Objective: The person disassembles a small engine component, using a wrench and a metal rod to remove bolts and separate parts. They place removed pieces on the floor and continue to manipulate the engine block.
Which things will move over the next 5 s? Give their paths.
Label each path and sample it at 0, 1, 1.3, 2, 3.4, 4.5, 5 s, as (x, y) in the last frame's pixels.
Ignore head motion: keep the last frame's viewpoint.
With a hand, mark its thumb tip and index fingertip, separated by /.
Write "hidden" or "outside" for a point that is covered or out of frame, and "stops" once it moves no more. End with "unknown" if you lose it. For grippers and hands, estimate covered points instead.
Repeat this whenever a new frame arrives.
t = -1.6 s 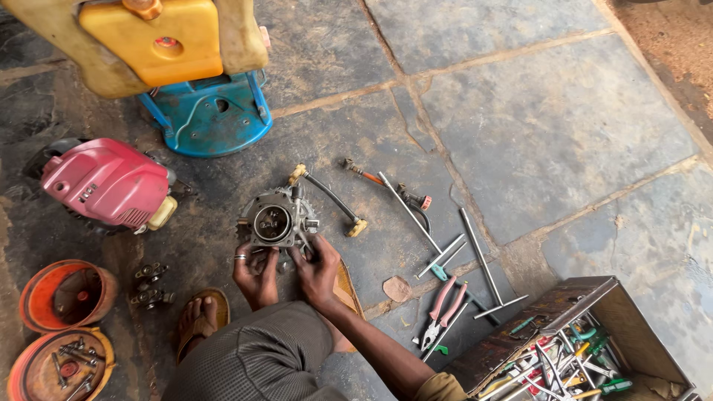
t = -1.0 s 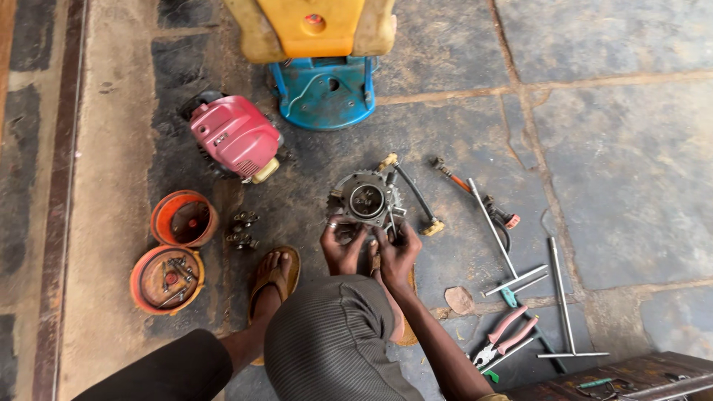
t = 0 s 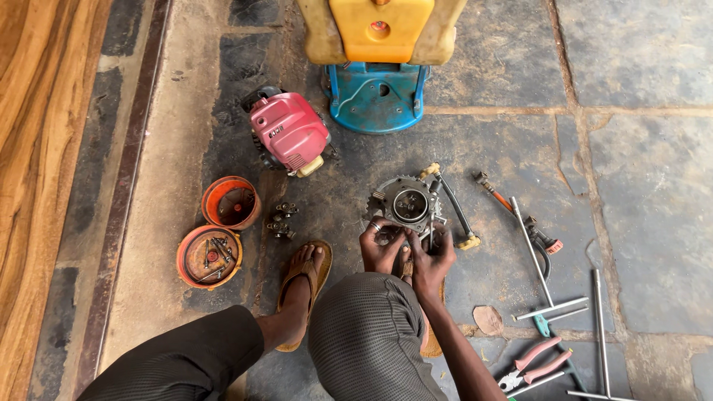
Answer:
small steel open-ended wrench: (431, 235) (431, 235) (430, 238) (433, 239) (426, 241) (429, 243) (452, 240)
right hand: (413, 233)/(425, 228) (419, 235)/(425, 228) (421, 234)/(423, 228) (419, 234)/(426, 228) (412, 236)/(425, 229) (412, 237)/(423, 230) (438, 231)/(444, 224)

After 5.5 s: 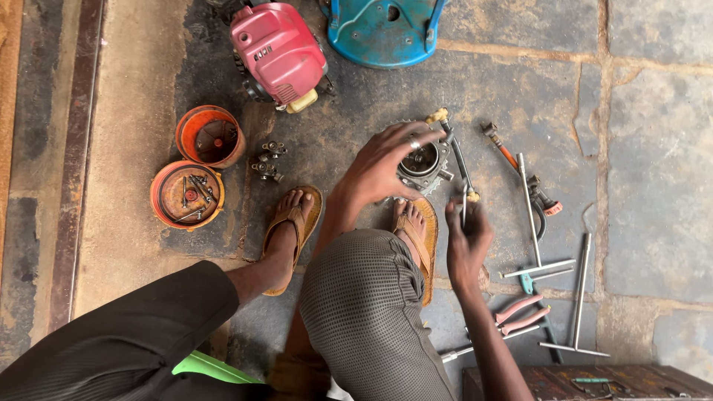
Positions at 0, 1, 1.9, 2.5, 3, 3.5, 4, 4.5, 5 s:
small steel open-ended wrench: (465, 205) (444, 228) (409, 196) (491, 174) (412, 200) (450, 177) (499, 167) (408, 195) (445, 195)
metal gearbox cover with round clutch drum: (419, 159) (431, 140) (430, 136) (432, 140) (432, 134) (434, 138) stops
metal gearbox pump housing: (421, 176) (423, 157) (423, 149) (423, 153) stops
left hand: (417, 202)/(437, 135) (449, 160)/(428, 119) (449, 146)/(419, 108) (436, 163)/(438, 119) (449, 148)/(435, 106) (451, 154)/(439, 114) (455, 156)/(437, 118) (455, 157)/(434, 125) (452, 157)/(431, 124)
right hand: (451, 204)/(451, 205) (444, 234)/(438, 226) (413, 183)/(420, 168) (500, 189)/(490, 181) (417, 193)/(417, 185) (454, 180)/(453, 172) (486, 182)/(482, 171) (407, 200)/(403, 195) (444, 191)/(450, 182)

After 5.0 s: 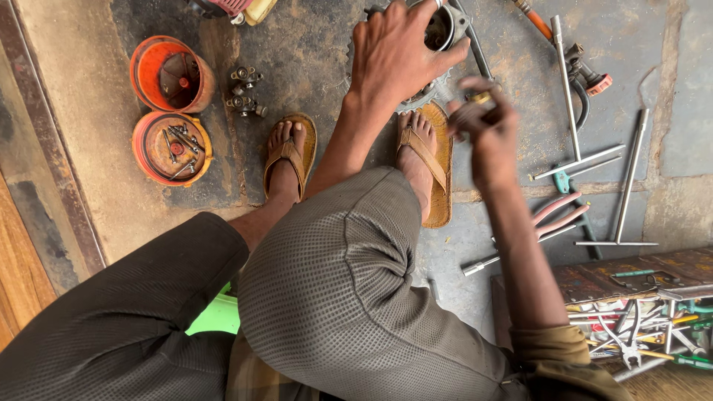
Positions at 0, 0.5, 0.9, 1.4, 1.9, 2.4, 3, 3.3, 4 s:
small steel open-ended wrench: (455, 109) (442, 115) (419, 125) (484, 65) (429, 129) (433, 116) (476, 96) (430, 128) (480, 83)
left hand: (464, 48)/(430, 1) (470, 48)/outside (468, 45)/(431, 7) (471, 45)/(433, 2) (469, 48)/outside (468, 51)/(432, 1) (472, 48)/(435, 3) (472, 53)/(437, 1) (477, 54)/(439, 3)
right hand: (451, 105)/(460, 89) (445, 128)/(445, 113) (415, 137)/(417, 121) (502, 65)/(504, 48) (422, 147)/(416, 135) (429, 133)/(428, 111) (471, 119)/(471, 102) (423, 145)/(423, 129) (496, 79)/(498, 63)

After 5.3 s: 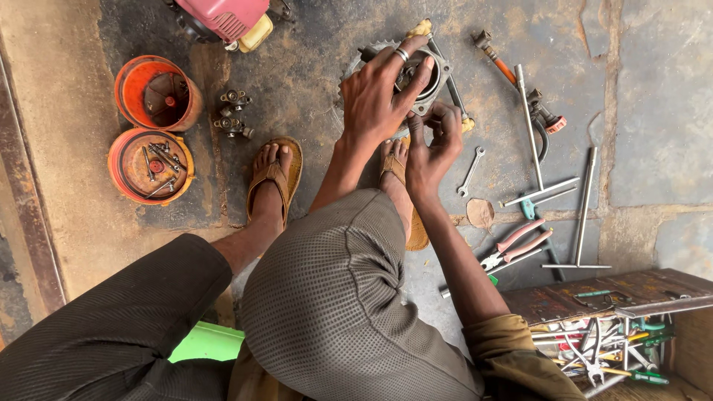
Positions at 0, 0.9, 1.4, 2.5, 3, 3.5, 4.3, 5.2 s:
metal gearbox cover with round clutch drum: (419, 78) (417, 75) (415, 80) (434, 62) stops
metal gearbox pump housing: (403, 89) (403, 86) (399, 88) (426, 73) (418, 72) stops
left hand: (428, 65)/(421, 36) (424, 63)/(420, 37) (425, 66)/(423, 36) (440, 47)/(441, 18) (439, 44)/(441, 17) (435, 46)/(439, 16) (431, 51)/(434, 17) (430, 50)/(434, 16)
right hand: (410, 115)/(424, 113) (410, 116)/(423, 113) (409, 116)/(418, 114) (428, 101)/(437, 95) (422, 102)/(441, 93) (425, 99)/(439, 97) (423, 101)/(435, 92) (422, 101)/(438, 100)

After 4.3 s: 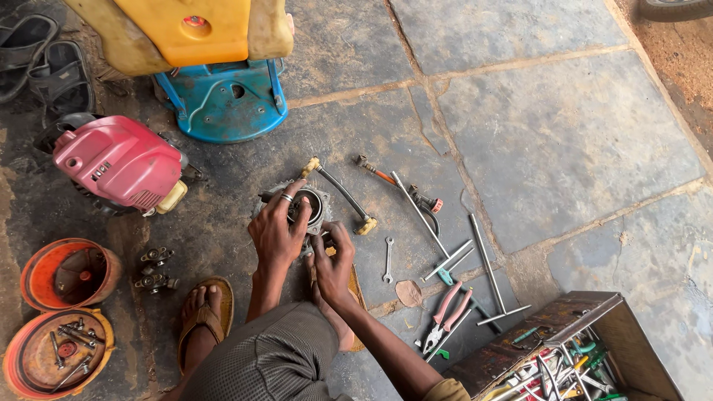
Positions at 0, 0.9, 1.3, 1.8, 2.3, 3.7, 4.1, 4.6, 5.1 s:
left hand: (305, 201)/(300, 180) (304, 200)/(300, 180) (307, 201)/(303, 182) (306, 203)/(303, 186) (308, 201)/(305, 183) (311, 202)/(307, 186) (295, 196)/(308, 187) (294, 198)/(305, 187) (287, 199)/(299, 186)
right hand: (311, 234)/(317, 226) (310, 235)/(322, 231) (314, 234)/(322, 230) (313, 242)/(326, 232) (315, 236)/(325, 234) (318, 238)/(326, 232) (323, 236)/(326, 229) (341, 225)/(343, 222) (305, 220)/(308, 183)

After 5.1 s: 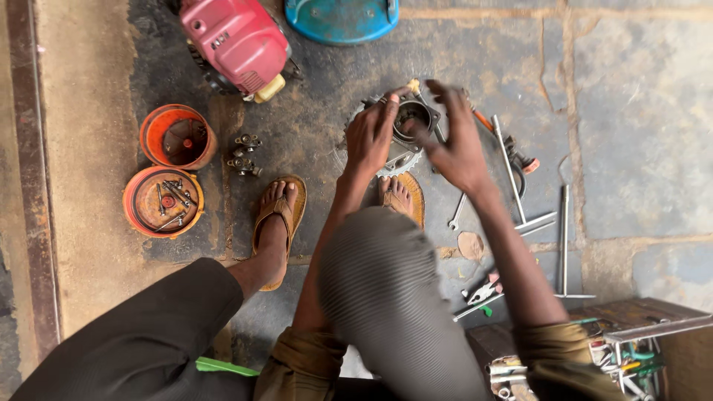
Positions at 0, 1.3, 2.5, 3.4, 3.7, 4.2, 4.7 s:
metal gearbox cover with round clutch drum: (412, 121) (364, 83) (489, 146) stops
left hand: (393, 99)/(407, 90) (408, 157)/(363, 114) (409, 158)/(378, 115) (412, 156)/(378, 115) (410, 148)/(371, 115) (399, 148)/(403, 149) (394, 142)/(417, 136)
right hand: (409, 126)/(426, 84) (425, 112)/(412, 65) (489, 163)/(517, 151) (500, 132)/(522, 128) (469, 105)/(483, 79) (413, 170)/(389, 93) (405, 152)/(386, 109)

